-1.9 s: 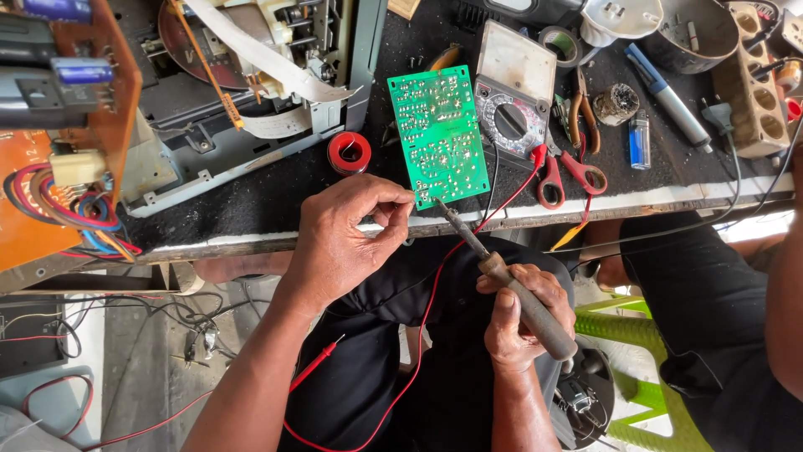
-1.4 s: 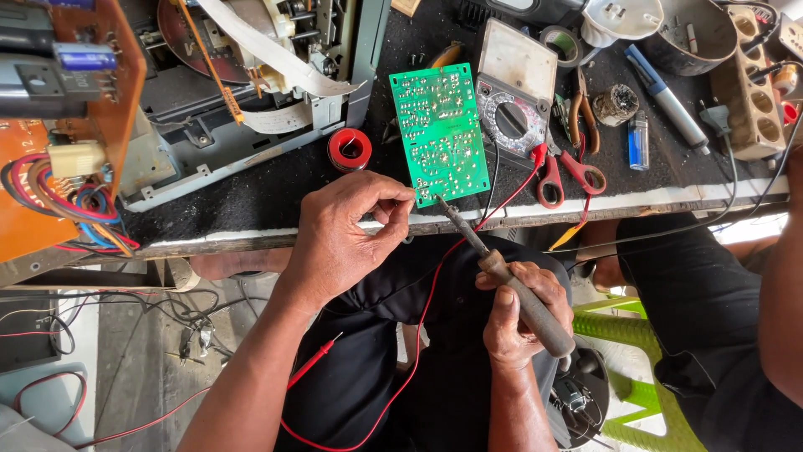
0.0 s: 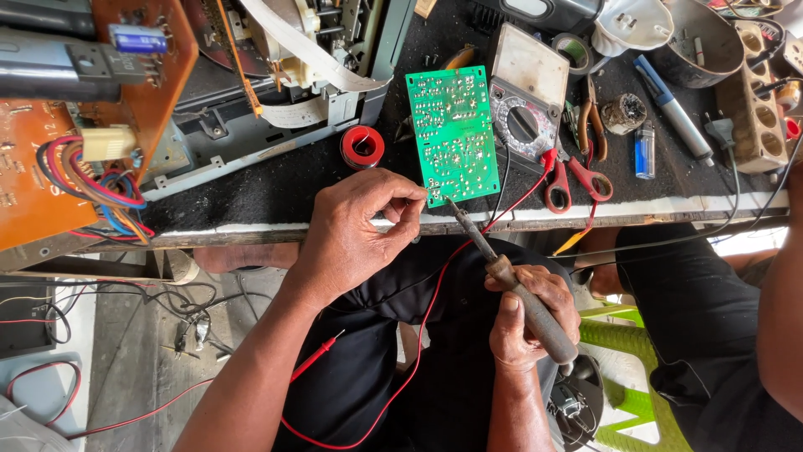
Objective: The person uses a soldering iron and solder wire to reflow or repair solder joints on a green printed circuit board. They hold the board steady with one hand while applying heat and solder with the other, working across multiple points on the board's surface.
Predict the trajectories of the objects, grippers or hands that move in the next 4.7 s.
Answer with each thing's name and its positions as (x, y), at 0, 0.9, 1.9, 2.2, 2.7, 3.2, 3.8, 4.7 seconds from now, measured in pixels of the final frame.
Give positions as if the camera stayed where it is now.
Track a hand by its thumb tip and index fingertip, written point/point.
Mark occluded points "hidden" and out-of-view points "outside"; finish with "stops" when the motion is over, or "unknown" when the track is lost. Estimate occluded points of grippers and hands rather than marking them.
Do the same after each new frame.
short piece of solder wire: (415, 236) (415, 236) (410, 225) (405, 216) (408, 218) (408, 207) stops
left hand: (420, 201)/(421, 201) (421, 201)/(420, 203) (412, 195)/(421, 190) stops
right hand: (507, 297)/(523, 278) (504, 296)/(518, 276) (521, 301)/(535, 279) (523, 300)/(536, 278) (524, 298)/(536, 279) (514, 302)/(527, 278) (508, 299)/(520, 274) (507, 296)/(519, 274)

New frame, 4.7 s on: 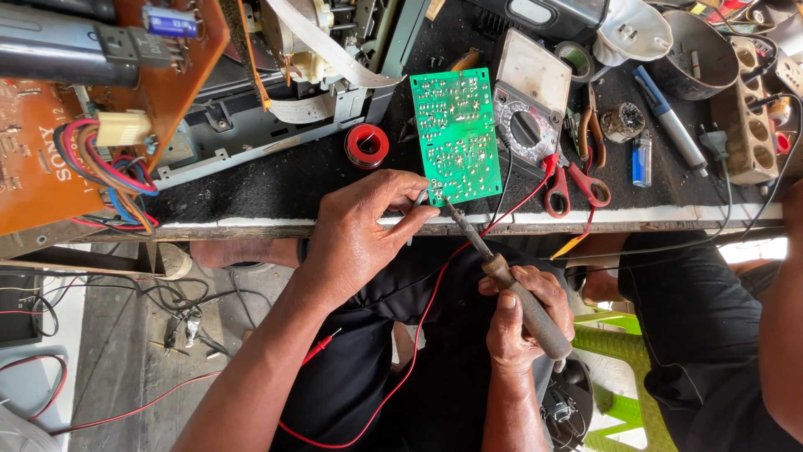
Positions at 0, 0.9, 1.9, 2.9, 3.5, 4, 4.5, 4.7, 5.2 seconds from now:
soldering iron: (507, 279) (517, 281) (509, 278) (544, 279) (520, 281) (511, 279) stops
right hand: (506, 297)/(518, 277) (520, 302)/(529, 278) (510, 295)/(520, 274) (555, 300)/(556, 279) (524, 300)/(534, 278) (510, 295)/(522, 276) stops

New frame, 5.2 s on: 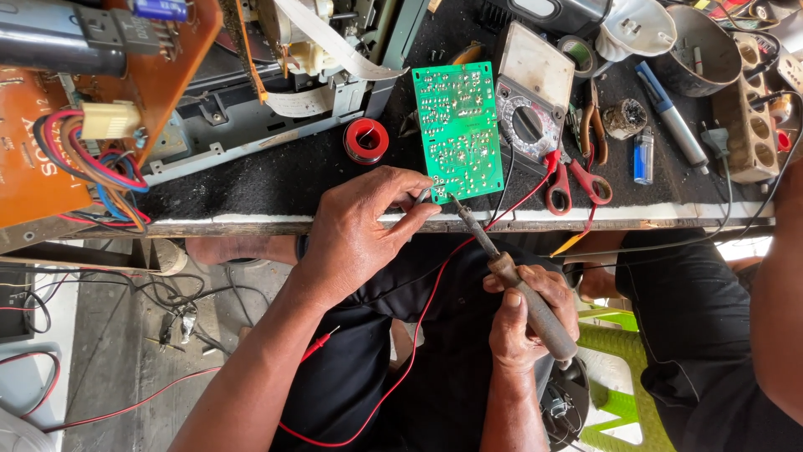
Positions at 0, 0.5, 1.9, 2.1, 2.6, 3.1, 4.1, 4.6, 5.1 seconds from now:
soldering iron: (513, 277) (515, 277) (543, 281) (541, 279) (530, 282) stops
short piece of solder wire: (418, 200) (419, 199) (434, 197) (434, 196) (431, 199) stops
right hand: (514, 295)/(525, 278) (515, 294)/(526, 276) (534, 295)/(553, 273) (533, 293)/(549, 272) (523, 296)/(536, 273) (534, 293)/(540, 275) stops

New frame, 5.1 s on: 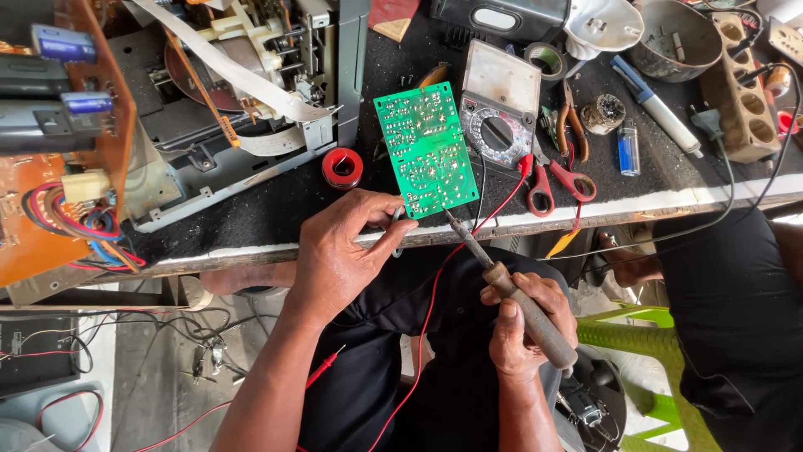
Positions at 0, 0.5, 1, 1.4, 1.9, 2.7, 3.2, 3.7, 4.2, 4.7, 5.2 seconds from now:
soldering iron: (509, 288) (505, 287) (506, 288) (507, 289) (506, 289) (509, 285) (506, 276) (499, 274) (495, 266) (496, 271) (618, 206)
right hand: (510, 300)/(517, 282) (507, 301)/(515, 281) (506, 302)/(514, 281) (507, 302)/(513, 281) (507, 300)/(512, 282) (509, 298)/(516, 280) (501, 292)/(516, 271) (496, 293)/(515, 272) (484, 291)/(509, 271) (499, 289)/(510, 262) (599, 242)/(645, 219)

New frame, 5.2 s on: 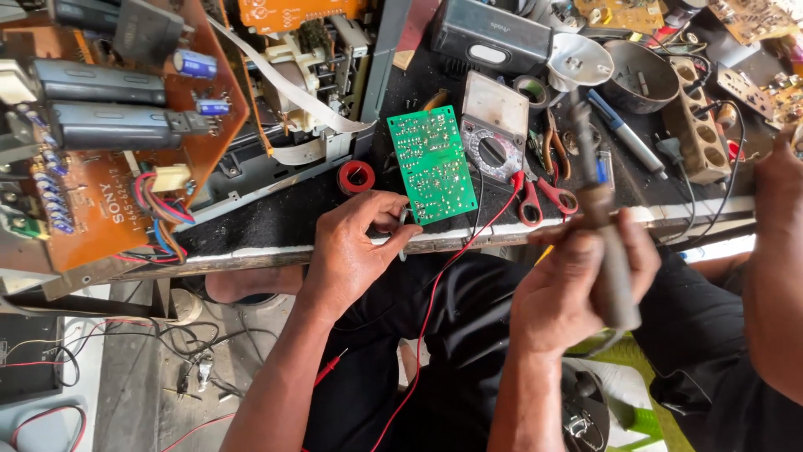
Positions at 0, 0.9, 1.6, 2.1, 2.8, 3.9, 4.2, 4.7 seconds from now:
soldering iron: (601, 213) (502, 258) stops
right hand: (587, 243)/(623, 225) (499, 263)/(507, 250) (498, 266)/(505, 251) (495, 268)/(501, 253) (498, 267)/(503, 254) (501, 267)/(506, 253) (511, 267)/(513, 254) (502, 267)/(508, 254)

